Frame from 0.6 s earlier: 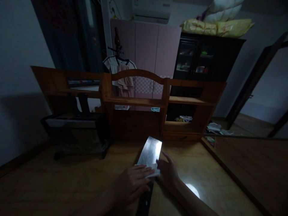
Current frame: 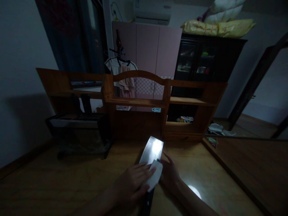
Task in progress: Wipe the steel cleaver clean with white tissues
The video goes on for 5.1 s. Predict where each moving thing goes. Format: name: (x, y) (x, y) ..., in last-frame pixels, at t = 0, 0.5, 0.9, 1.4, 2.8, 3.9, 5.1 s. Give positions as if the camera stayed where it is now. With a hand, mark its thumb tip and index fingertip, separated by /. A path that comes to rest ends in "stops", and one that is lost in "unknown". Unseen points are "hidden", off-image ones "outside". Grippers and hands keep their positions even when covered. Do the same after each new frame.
folded white tissue: (154, 175) (154, 179) (145, 162) (154, 176) (142, 169) (152, 167) (152, 167)
left hand: (148, 189)/(157, 170) (150, 202)/(160, 179) (147, 175)/(150, 157) (152, 201)/(161, 176) (141, 177)/(146, 174) (149, 183)/(157, 167) (149, 180)/(158, 168)

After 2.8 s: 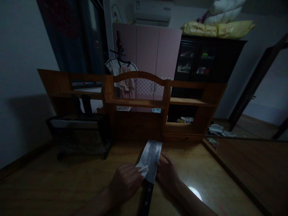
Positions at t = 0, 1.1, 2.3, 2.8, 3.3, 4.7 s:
folded white tissue: (142, 170) (151, 167) (152, 168) (151, 167) (152, 167) (147, 163)
left hand: (141, 177)/(146, 175) (149, 184)/(157, 167) (149, 181)/(158, 168) (148, 181)/(157, 167) (148, 181)/(157, 168) (146, 176)/(153, 162)
right hand: (161, 153)/(156, 157) (161, 154)/(155, 157) (158, 155)/(151, 160) (157, 156)/(152, 160) stops

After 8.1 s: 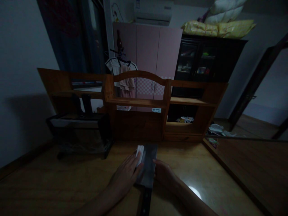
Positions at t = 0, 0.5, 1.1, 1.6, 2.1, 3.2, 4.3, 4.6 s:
steel cleaver with black handle: (148, 172) (147, 173) (144, 181) (141, 187) (138, 196) (148, 173) stops
folded white tissue: (140, 155) (141, 156) (147, 156) (142, 153) (141, 153) (149, 166) (133, 144) (133, 145)
left hand: (142, 166)/(142, 153) (142, 166)/(145, 154) (147, 170)/(151, 155) (145, 166)/(147, 150) (143, 164)/(147, 149) (149, 183)/(158, 170) (134, 155)/(130, 141) (134, 156)/(130, 141)
right hand: (153, 160)/(151, 166) (154, 160)/(151, 166) (149, 173)/(143, 165) (145, 177)/(140, 168) (143, 184)/(137, 176) (157, 156)/(150, 159) unknown

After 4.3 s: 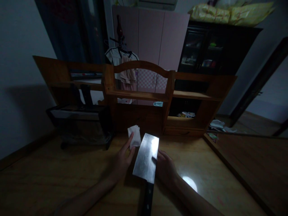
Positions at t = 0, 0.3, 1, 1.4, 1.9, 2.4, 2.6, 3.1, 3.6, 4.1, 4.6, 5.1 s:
steel cleaver with black handle: (148, 165) (148, 165) (147, 166) (147, 167) (148, 166) (148, 166) (148, 165) (150, 159) stops
folded white tissue: (134, 136) (134, 137) (139, 146) (144, 151) (153, 167) (150, 164) (152, 164) (146, 152) (144, 153) (145, 149) (147, 152) (147, 153)
left hand: (135, 147)/(131, 133) (135, 148)/(132, 134) (138, 147)/(132, 135) (144, 157)/(149, 148) (149, 173)/(158, 162) (147, 167)/(156, 157) (148, 175)/(159, 164) (147, 164)/(151, 148) (150, 174)/(157, 157) (147, 167)/(150, 147) (152, 185)/(159, 163) (151, 177)/(160, 161)

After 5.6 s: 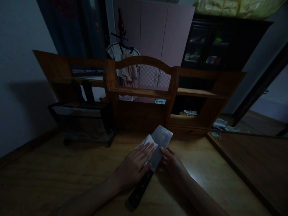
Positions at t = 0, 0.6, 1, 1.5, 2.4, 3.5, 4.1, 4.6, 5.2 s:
folded white tissue: (147, 148) (151, 156) (146, 148) (145, 151) (143, 148) (140, 140) (142, 144) (144, 148) (151, 157)
left hand: (151, 165)/(157, 150) (155, 179)/(164, 161) (147, 154)/(148, 141) (146, 150)/(148, 150) (142, 146)/(149, 149) (141, 147)/(143, 146) unknown

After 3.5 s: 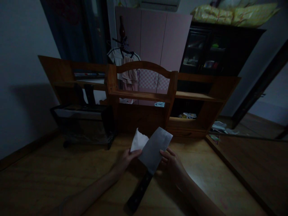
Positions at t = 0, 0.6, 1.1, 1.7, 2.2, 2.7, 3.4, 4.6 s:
folded white tissue: (139, 142) (141, 146) (143, 150) (150, 159) (150, 155) (149, 156) (147, 156) (145, 154)

